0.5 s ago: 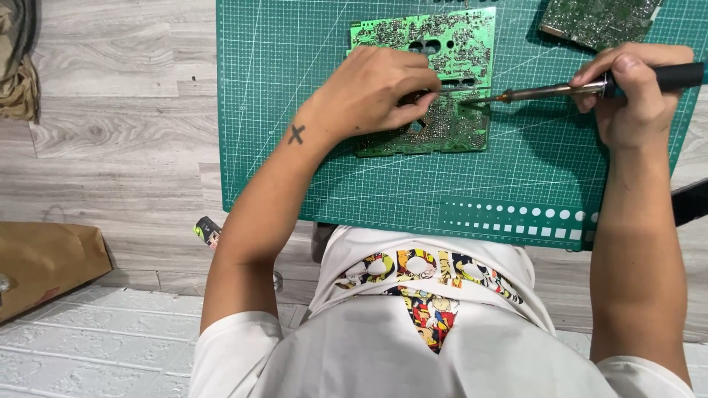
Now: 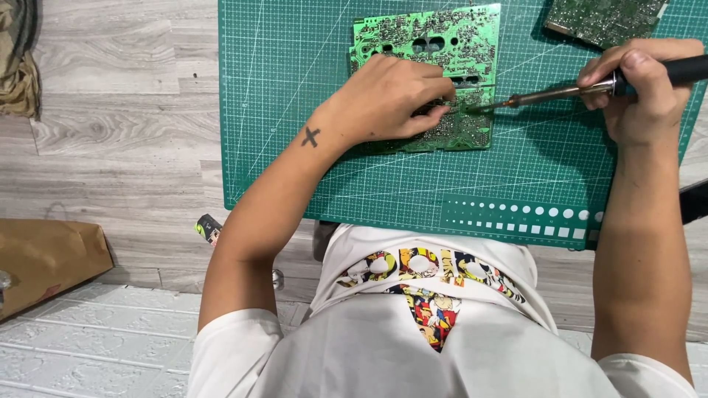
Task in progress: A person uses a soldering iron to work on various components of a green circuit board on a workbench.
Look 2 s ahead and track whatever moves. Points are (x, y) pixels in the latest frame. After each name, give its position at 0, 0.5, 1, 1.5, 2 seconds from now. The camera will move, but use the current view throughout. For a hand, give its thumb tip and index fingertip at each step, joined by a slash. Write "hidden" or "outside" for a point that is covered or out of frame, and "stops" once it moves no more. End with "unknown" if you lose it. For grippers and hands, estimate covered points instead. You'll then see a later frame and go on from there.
soldering iron with black handle: (600, 88) (607, 93) (608, 84) (608, 76) (607, 82)
right hand: (620, 52)/(584, 76) (629, 56)/(596, 83) (631, 44)/(600, 73) stops

